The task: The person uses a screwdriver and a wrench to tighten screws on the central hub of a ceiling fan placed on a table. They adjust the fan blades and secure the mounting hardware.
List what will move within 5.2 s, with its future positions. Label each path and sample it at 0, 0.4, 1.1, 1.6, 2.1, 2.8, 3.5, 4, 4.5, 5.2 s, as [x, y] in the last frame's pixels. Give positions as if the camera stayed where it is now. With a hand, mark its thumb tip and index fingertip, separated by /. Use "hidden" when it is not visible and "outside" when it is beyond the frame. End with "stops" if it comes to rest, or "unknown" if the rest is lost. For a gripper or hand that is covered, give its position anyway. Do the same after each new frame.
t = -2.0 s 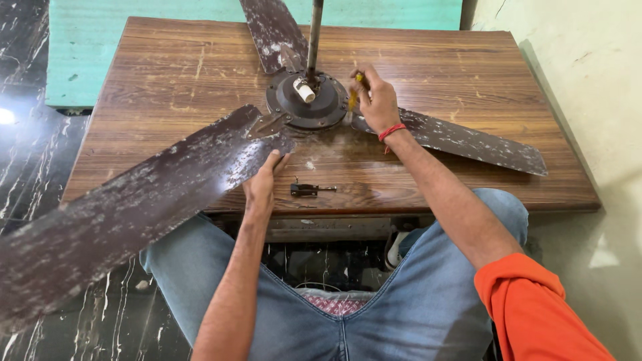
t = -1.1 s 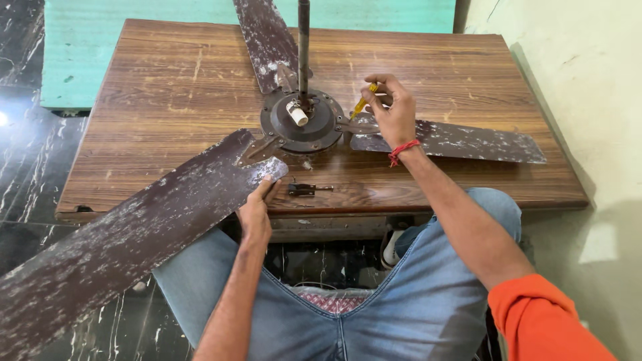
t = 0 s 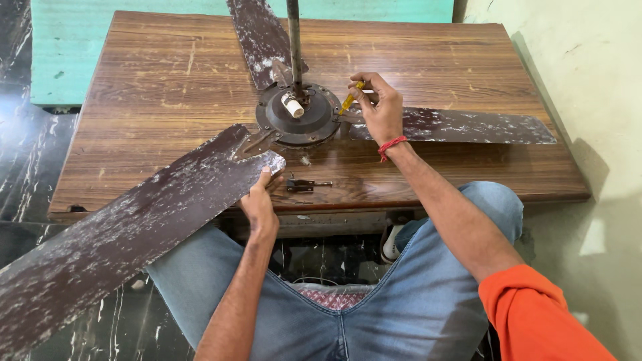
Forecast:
left hand: [265, 170]/[264, 163] [262, 167]/[256, 159] [320, 168]/[311, 150] [326, 166]/[320, 137] [322, 166]/[321, 140] stops
right hand: [350, 89]/[352, 78] [345, 95]/[344, 80] [344, 95]/[344, 83] [345, 101]/[342, 84] [345, 104]/[346, 93] [352, 99]/[350, 86] [352, 99]/[351, 85] [349, 97]/[350, 79] [347, 95]/[346, 80] [346, 96]/[340, 83]

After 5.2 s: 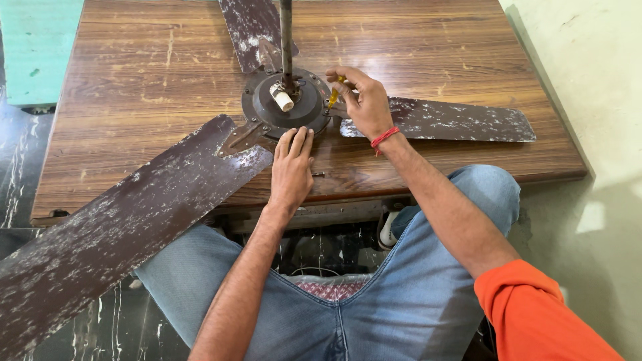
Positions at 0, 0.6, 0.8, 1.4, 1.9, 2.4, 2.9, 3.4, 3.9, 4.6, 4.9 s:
right hand: [334, 86]/[326, 73] [335, 84]/[338, 67] stops

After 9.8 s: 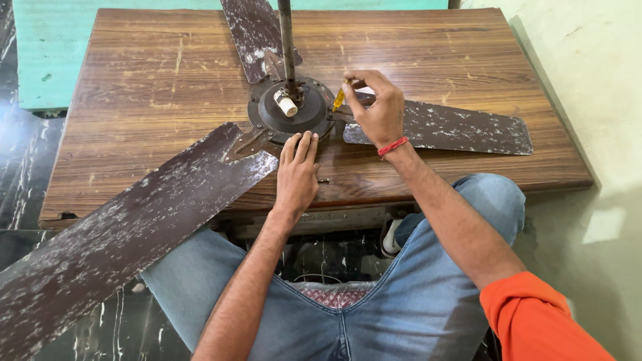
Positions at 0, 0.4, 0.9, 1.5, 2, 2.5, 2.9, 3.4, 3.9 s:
yellow screwdriver: [340, 97] [340, 98] [340, 98] [339, 106] [341, 112] [340, 109] [340, 108] [339, 114] [340, 114]
right hand: [345, 85]/[346, 75] [347, 86]/[346, 76] [346, 87]/[344, 76] [338, 94]/[341, 87] [347, 103]/[351, 97] [346, 102]/[349, 93] [347, 103]/[346, 93] stops

